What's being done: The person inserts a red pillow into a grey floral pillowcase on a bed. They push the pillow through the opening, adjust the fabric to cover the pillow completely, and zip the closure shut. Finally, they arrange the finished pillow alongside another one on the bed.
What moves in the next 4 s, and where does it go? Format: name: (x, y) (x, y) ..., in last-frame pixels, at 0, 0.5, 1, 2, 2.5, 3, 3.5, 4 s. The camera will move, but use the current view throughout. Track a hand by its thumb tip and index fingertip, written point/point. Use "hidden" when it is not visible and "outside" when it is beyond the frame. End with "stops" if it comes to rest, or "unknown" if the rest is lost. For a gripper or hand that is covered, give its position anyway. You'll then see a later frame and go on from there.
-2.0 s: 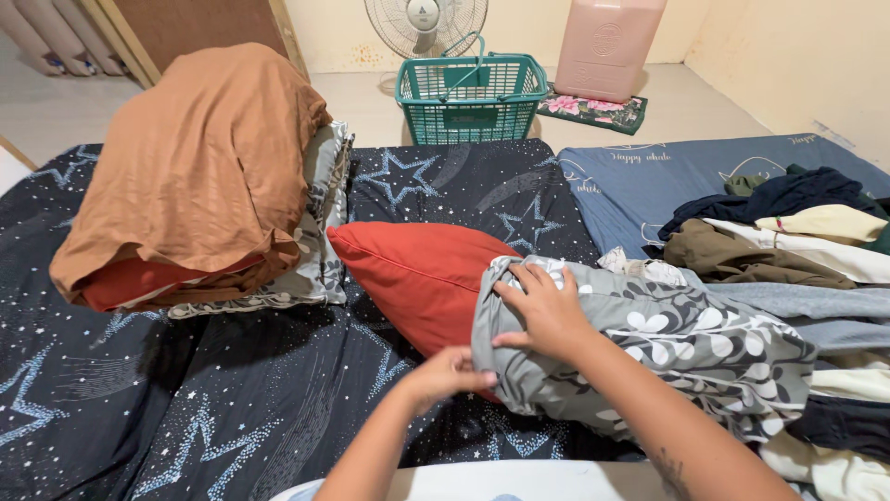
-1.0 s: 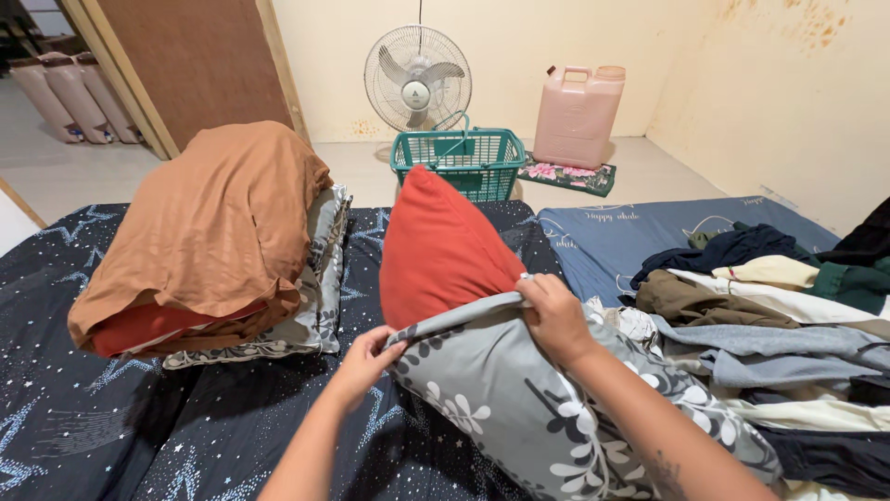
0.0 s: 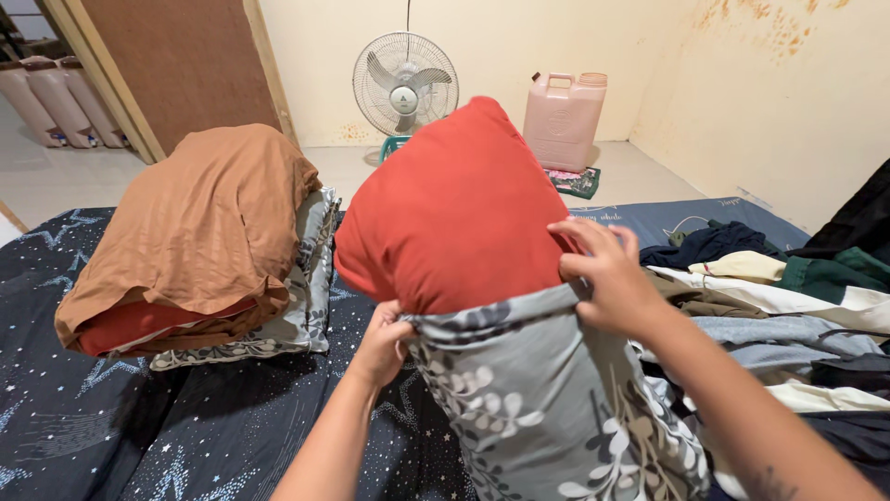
red pillow: (456, 230) (464, 261) (507, 312) (502, 309) (453, 298) (450, 318) stops
grey floral pillowcase: (542, 404) (530, 413) (527, 446) (487, 462) (496, 449) (497, 445) (506, 430) (494, 199)
left hand: (414, 326)/(419, 318) (480, 358)/(465, 357) (473, 384)/(471, 393) (407, 337)/(415, 332) (392, 316)/(387, 307) (404, 341)/(395, 307) (386, 329)/(395, 281) (384, 346)/(381, 293)
right hand: (581, 293)/(574, 278) (571, 275)/(551, 242) (462, 314)/(433, 268) (456, 348)/(464, 344) (384, 392)/(374, 359) (507, 321)/(513, 326) (492, 286)/(499, 289) (479, 224)/(489, 218)

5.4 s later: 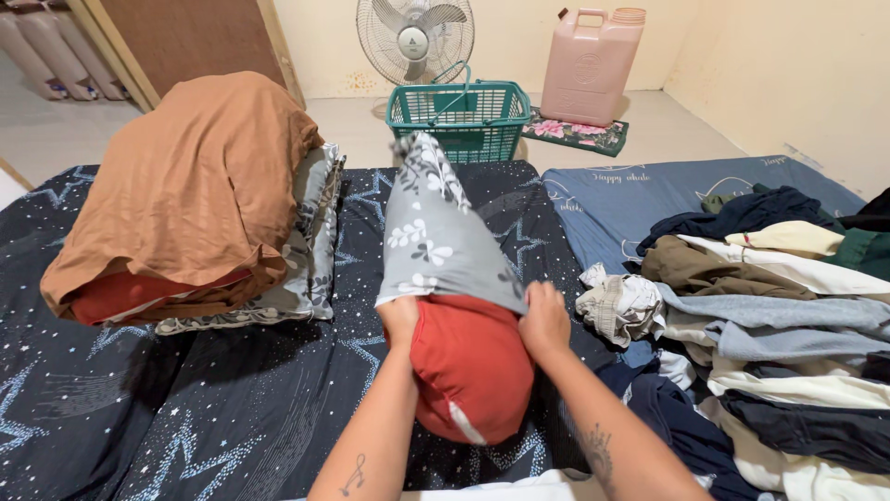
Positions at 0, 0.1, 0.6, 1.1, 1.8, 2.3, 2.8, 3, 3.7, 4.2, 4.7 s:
red pillow: (470, 362) (465, 374) (437, 388) (438, 413) (436, 392) (471, 356) (435, 372) (434, 375) (503, 363) (511, 383) (514, 417)
grey floral pillowcase: (438, 237) (437, 246) (409, 270) (396, 280) (386, 265) (398, 256) (386, 252) (384, 255) (365, 289) (380, 295) (390, 307)
left hand: (401, 285)/(404, 276) (401, 294)/(405, 285) (391, 356)/(394, 353) (453, 350)/(454, 351) (447, 292)/(444, 286) (411, 253)/(413, 247) (382, 241)/(387, 235) (400, 257)/(406, 251) (444, 267)/(435, 252) (487, 305)/(488, 294) (536, 316)/(537, 317)
right hand: (532, 313)/(528, 301) (532, 332)/(528, 322) (484, 309)/(483, 294) (486, 331)/(485, 323) (422, 298)/(416, 301) (389, 359)/(400, 347) (484, 301)/(477, 282) (468, 296)/(457, 296) (419, 320)/(426, 310) (520, 326)/(544, 302) (503, 346)/(504, 342)

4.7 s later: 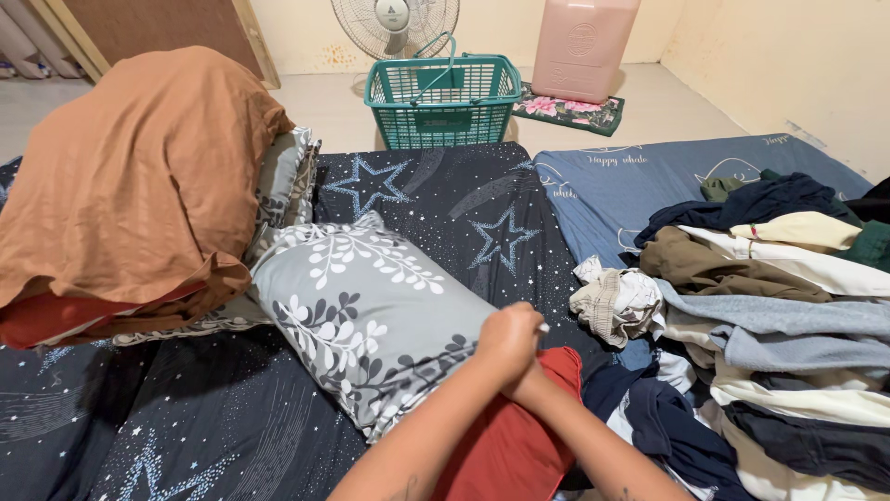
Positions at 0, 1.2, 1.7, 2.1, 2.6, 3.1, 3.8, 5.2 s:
red pillow: (512, 431) (459, 380) (520, 382) (557, 367) (555, 387) (547, 375) (435, 300) (376, 326)
grey floral pillowcase: (373, 317) (488, 265) (489, 267) (479, 261) (450, 289) (446, 286) (395, 242) (361, 254)
left hand: (536, 326)/(537, 326) (410, 315)/(409, 308) (416, 323)/(417, 323) (473, 346)/(474, 358) (456, 417)/(447, 396) (528, 416)/(540, 375) (475, 321)/(503, 292) (332, 337)/(337, 328)
right hand: (499, 349)/(500, 344) (462, 414)/(470, 376) (453, 374)/(422, 355) (485, 330)/(485, 315) (462, 401)/(462, 387) (555, 325)/(556, 316) (498, 247)/(494, 251) (379, 335)/(382, 324)

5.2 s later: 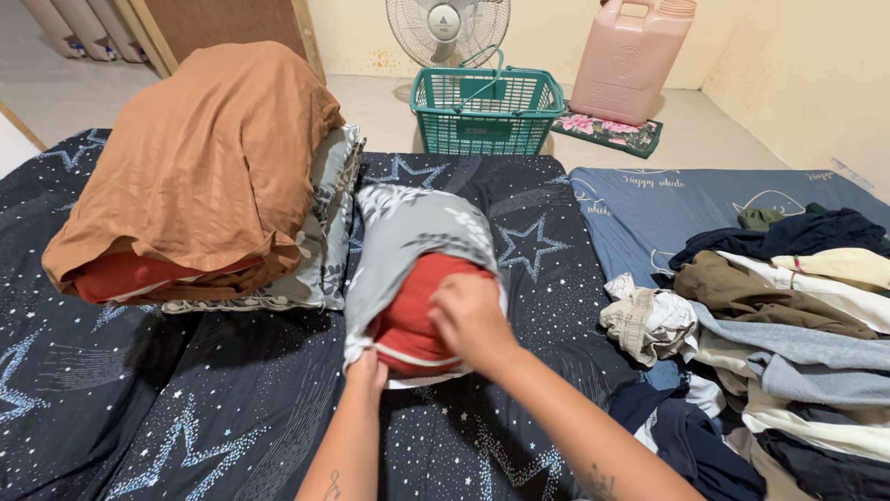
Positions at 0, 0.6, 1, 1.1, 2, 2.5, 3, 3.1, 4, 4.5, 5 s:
red pillow: (424, 313) (433, 338) (450, 343) (459, 350) (439, 383) (432, 385) (354, 329) (337, 336) (337, 318) (335, 298) (392, 312)
grey floral pillowcase: (417, 244) (422, 256) (423, 263) (421, 264) (464, 288) (476, 305) (473, 299) (469, 298) (458, 281) (459, 297) (501, 297)
left hand: (376, 319)/(381, 312) (398, 356)/(370, 338) (465, 370)/(484, 307) (462, 361)/(472, 308) (449, 351)/(447, 326) (445, 375)/(425, 371) (386, 324)/(389, 340) (362, 328)/(374, 337) (397, 298)/(370, 290) (363, 286)/(373, 290) (428, 271)/(446, 288)
right hand: (436, 318)/(440, 308) (491, 326)/(487, 292) (504, 287)/(493, 279) (492, 292)/(476, 282) (484, 353)/(473, 343) (496, 413)/(501, 393) (462, 388)/(465, 367) (502, 346)/(510, 329) (513, 289)/(510, 293) (515, 302)/(513, 312) (462, 383)/(452, 366)

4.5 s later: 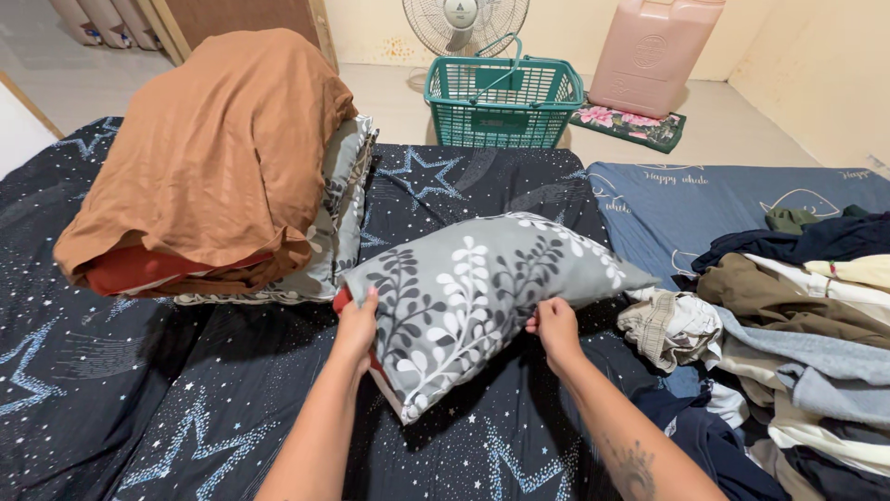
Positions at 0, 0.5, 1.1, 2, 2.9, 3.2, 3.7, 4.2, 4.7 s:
red pillow: (345, 301) (404, 317) (479, 265) (499, 262) (486, 310) (472, 324) (464, 333) (474, 306) (481, 288)
grey floral pillowcase: (473, 299) (520, 303) (608, 326) (614, 328) (637, 355) (628, 368) (623, 375) (623, 358) (623, 333)
left hand: (374, 288)/(384, 291) (442, 275)/(460, 292) (579, 376)/(571, 277) (608, 282)/(603, 260) (654, 294)/(648, 274) (638, 299)/(632, 276) (621, 311)/(616, 311) (643, 263)/(626, 262) (598, 276)/(584, 281)
right hand: (531, 305)/(529, 315) (478, 394)/(468, 377) (643, 268)/(650, 261) (648, 248)/(658, 221) (644, 283)/(649, 264) (646, 304)/(649, 281) (655, 323)/(652, 305) (657, 278)/(650, 257) (689, 271)/(698, 243)

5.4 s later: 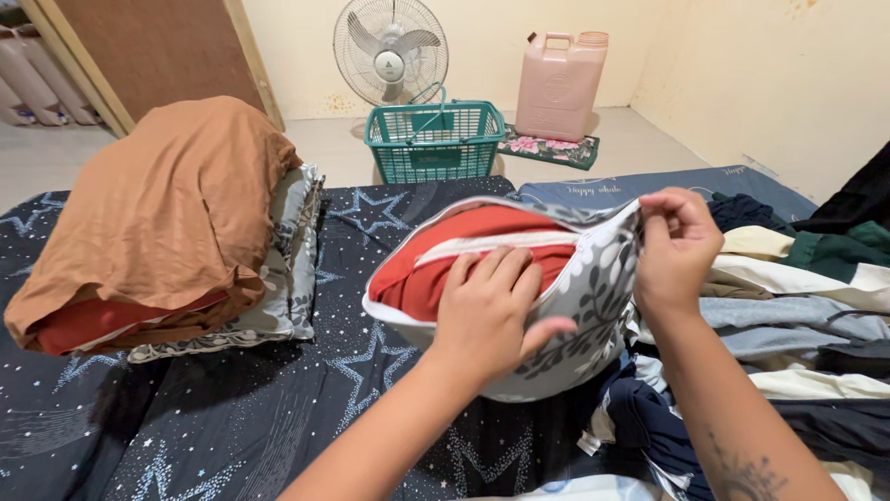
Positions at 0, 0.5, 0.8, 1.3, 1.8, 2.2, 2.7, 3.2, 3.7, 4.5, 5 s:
red pillow: (466, 257) (456, 253) (447, 268) (472, 281) (469, 312) (483, 305) (548, 351) (545, 320) (571, 271) (532, 259) (529, 244)
grey floral pillowcase: (556, 327) (536, 337) (531, 344) (528, 348) (533, 365) (526, 376) (609, 355) (600, 366) (612, 342) (541, 322) (548, 314)
left hand: (571, 323)/(535, 268) (512, 285)/(505, 260) (504, 296)/(500, 292) (420, 267)/(392, 273) (396, 294)/(404, 293) (399, 299)/(404, 309) (467, 303)/(492, 311) (529, 345)/(485, 282) (592, 354)/(588, 267) (657, 287)/(602, 257) (621, 238)/(601, 238)
right hand: (645, 201)/(646, 203) (518, 244)/(504, 229) (471, 262)/(453, 258) (443, 303)/(462, 276) (443, 327)/(446, 302) (453, 312)/(421, 300) (505, 326)/(508, 325) (500, 290)/(498, 257) (647, 297)/(637, 244) (644, 250)/(637, 241) (634, 222)/(630, 212)

